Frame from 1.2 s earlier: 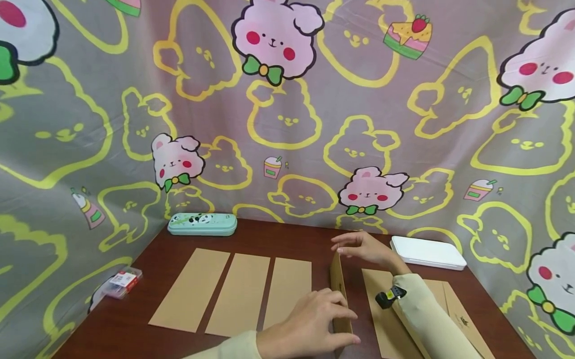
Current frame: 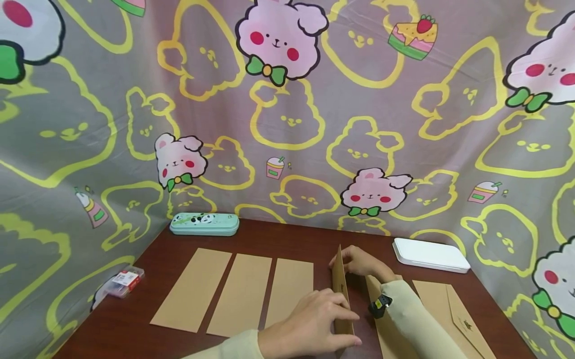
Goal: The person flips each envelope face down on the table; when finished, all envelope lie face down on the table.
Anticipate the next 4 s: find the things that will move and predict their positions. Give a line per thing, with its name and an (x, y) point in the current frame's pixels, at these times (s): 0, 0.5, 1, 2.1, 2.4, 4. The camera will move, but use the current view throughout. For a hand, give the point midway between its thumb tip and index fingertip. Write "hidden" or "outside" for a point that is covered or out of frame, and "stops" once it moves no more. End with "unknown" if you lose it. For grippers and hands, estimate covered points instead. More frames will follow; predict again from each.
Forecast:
brown paper envelope: (341, 295) (341, 295) (343, 291) (343, 308) (343, 308) (340, 300)
brown paper envelope: (386, 322) (386, 322) (386, 322) (386, 322) (386, 322) (399, 316)
left hand: (362, 334) (359, 333) (346, 328) (322, 349) (321, 350) outside
right hand: (334, 269) (335, 267) (347, 255) (351, 270) (350, 272) (404, 282)

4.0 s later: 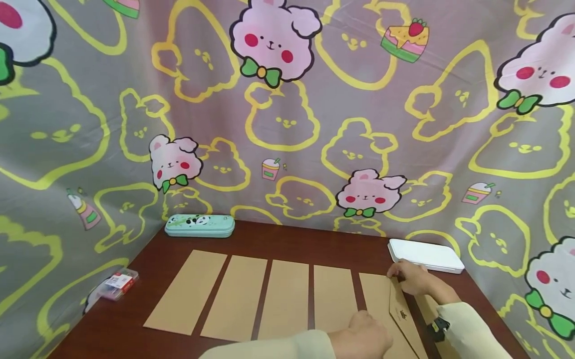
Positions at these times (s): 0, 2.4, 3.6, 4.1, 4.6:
brown paper envelope: (392, 316) (385, 299) (383, 292) stops
left hand: outside (383, 350) (408, 339) stops
right hand: (398, 283) (376, 254) (377, 257) unknown

